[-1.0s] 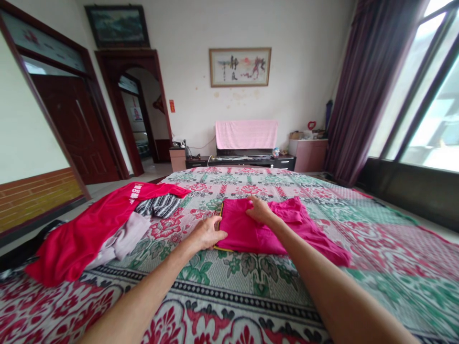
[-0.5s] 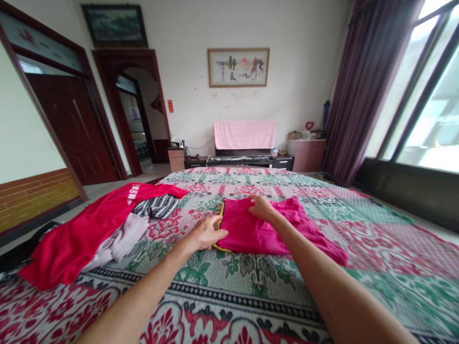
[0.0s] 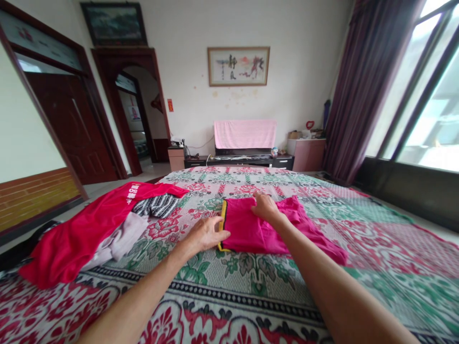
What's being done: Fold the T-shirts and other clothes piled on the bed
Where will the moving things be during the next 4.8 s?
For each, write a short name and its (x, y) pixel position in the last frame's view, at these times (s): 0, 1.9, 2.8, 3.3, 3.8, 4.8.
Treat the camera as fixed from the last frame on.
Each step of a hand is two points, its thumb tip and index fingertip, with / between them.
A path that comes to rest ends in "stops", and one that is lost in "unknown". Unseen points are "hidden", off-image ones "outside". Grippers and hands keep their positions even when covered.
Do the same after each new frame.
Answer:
magenta T-shirt with yellow print: (265, 231) (236, 226) (282, 242) (269, 235) (267, 233) (251, 234)
left hand: (228, 232)/(224, 221) (201, 217)/(197, 220) (283, 239)/(280, 240) (268, 223)/(262, 226) (253, 235)/(247, 235) (223, 225)/(228, 222)
right hand: (256, 207)/(253, 200) (219, 194)/(217, 196) (268, 204)/(268, 203) (277, 206)/(280, 198) (271, 209)/(270, 199) (283, 230)/(266, 218)

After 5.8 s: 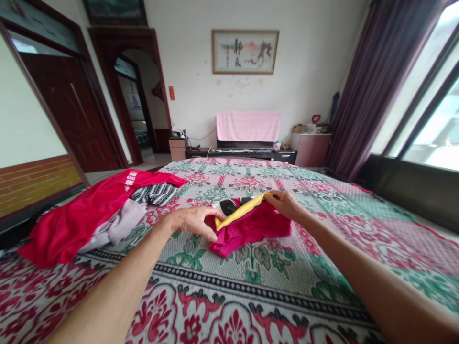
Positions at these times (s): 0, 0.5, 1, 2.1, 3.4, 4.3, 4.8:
magenta T-shirt with yellow print: (248, 223) (247, 219) (244, 218) (237, 221) (238, 220) (237, 220) (237, 215)
left hand: (216, 237)/(225, 225) (217, 197)/(217, 202) (215, 200)/(210, 184) (214, 225)/(217, 200) (215, 208)/(215, 195) (218, 214)/(216, 202) (217, 214)/(214, 200)
right hand: (265, 196)/(267, 203) (265, 206)/(261, 202) (256, 186)/(258, 191) (252, 227)/(245, 233) unknown

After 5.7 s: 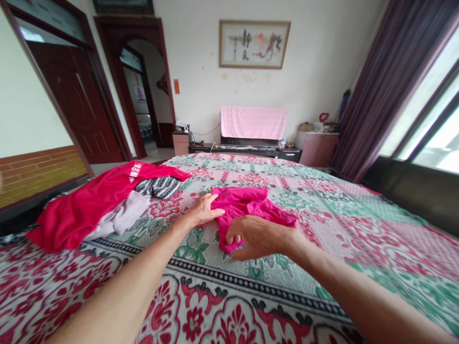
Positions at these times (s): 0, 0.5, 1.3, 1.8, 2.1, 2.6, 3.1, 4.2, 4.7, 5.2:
left hand: (222, 211)/(218, 195) (224, 211)/(220, 196) (212, 204)/(215, 194) (228, 233)/(228, 222) (229, 234)/(228, 221) (228, 235)/(227, 221) (228, 236)/(226, 221) (226, 186)/(226, 183) stops
right hand: (235, 256)/(229, 247) (233, 240)/(234, 249) (241, 247)/(234, 253) (255, 213)/(245, 218) (252, 216)/(251, 210) (274, 203)/(270, 201) (245, 204)/(243, 208) (241, 197)/(244, 204) (236, 202)/(242, 206) (243, 201)/(239, 200)

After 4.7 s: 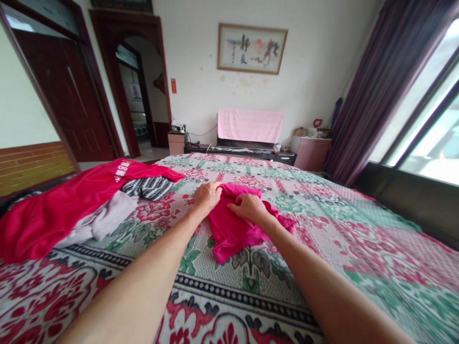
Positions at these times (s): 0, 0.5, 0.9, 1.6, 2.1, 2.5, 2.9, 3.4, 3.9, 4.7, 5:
magenta T-shirt with yellow print: (239, 223) (239, 223) (240, 222) (240, 223) (239, 212) (245, 214) (245, 215) (246, 215) (248, 219) (250, 222) (251, 223)
left hand: (220, 188)/(222, 185) (220, 190)/(221, 188) (220, 188)/(221, 185) (223, 196)/(224, 192) (215, 217)/(217, 200) (218, 224)/(217, 208) (218, 224)/(217, 209) (222, 226)/(218, 206) (239, 214)/(240, 209) (247, 221)/(245, 208) (246, 219)/(243, 202)
right hand: (231, 205)/(236, 209) (238, 203)/(234, 203) (242, 206)/(233, 205) (247, 207)/(241, 206) (238, 233)/(232, 234) (228, 257)/(221, 255) (219, 256)/(221, 253) (224, 260)/(223, 259) (270, 206)/(272, 196) (254, 200)/(248, 200) (256, 202)/(248, 201)

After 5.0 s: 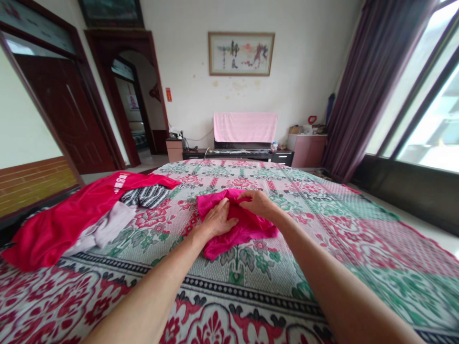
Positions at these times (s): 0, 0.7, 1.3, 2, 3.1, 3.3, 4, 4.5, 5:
magenta T-shirt with yellow print: (240, 223) (235, 224) (237, 221) (235, 220) (229, 223) (228, 223) (232, 220) stops
left hand: (236, 219)/(234, 204) (223, 208)/(231, 200) (226, 215)/(231, 219) (222, 208)/(229, 209) (218, 188)/(220, 191) (218, 188)/(220, 189) (206, 198)/(210, 194) (200, 203)/(195, 194) (214, 226)/(209, 205)
right hand: (243, 203)/(237, 203) (241, 212)/(231, 212) (276, 233)/(268, 223) (281, 235)/(269, 225) (242, 218)/(226, 211) (238, 215)/(221, 210) (245, 193)/(241, 191) (258, 202)/(259, 208) (259, 218)/(265, 223)

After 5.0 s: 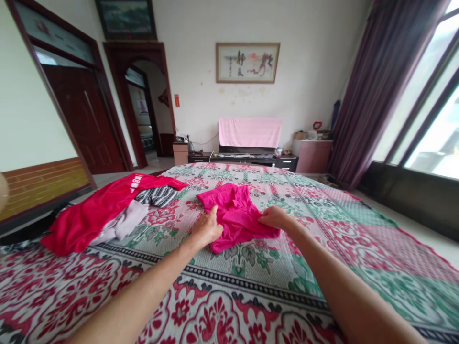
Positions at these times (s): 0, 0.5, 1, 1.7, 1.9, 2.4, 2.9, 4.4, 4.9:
magenta T-shirt with yellow print: (235, 218) (233, 218) (235, 239) (242, 249) stops
left hand: (219, 226)/(214, 206) (210, 226)/(211, 214) (208, 258)/(215, 247) (235, 230)/(237, 230) (241, 232)/(235, 232) (236, 227)/(232, 236) (235, 233)/(234, 237) (226, 224)/(232, 224) (228, 225)/(230, 226)
right hand: (261, 220)/(266, 224) (261, 229)/(257, 220) (274, 255)/(262, 242) (252, 226)/(242, 223) (248, 226)/(243, 228) (253, 220)/(247, 219) (242, 225)/(239, 223) (249, 226)/(245, 226) (240, 227)/(237, 223)

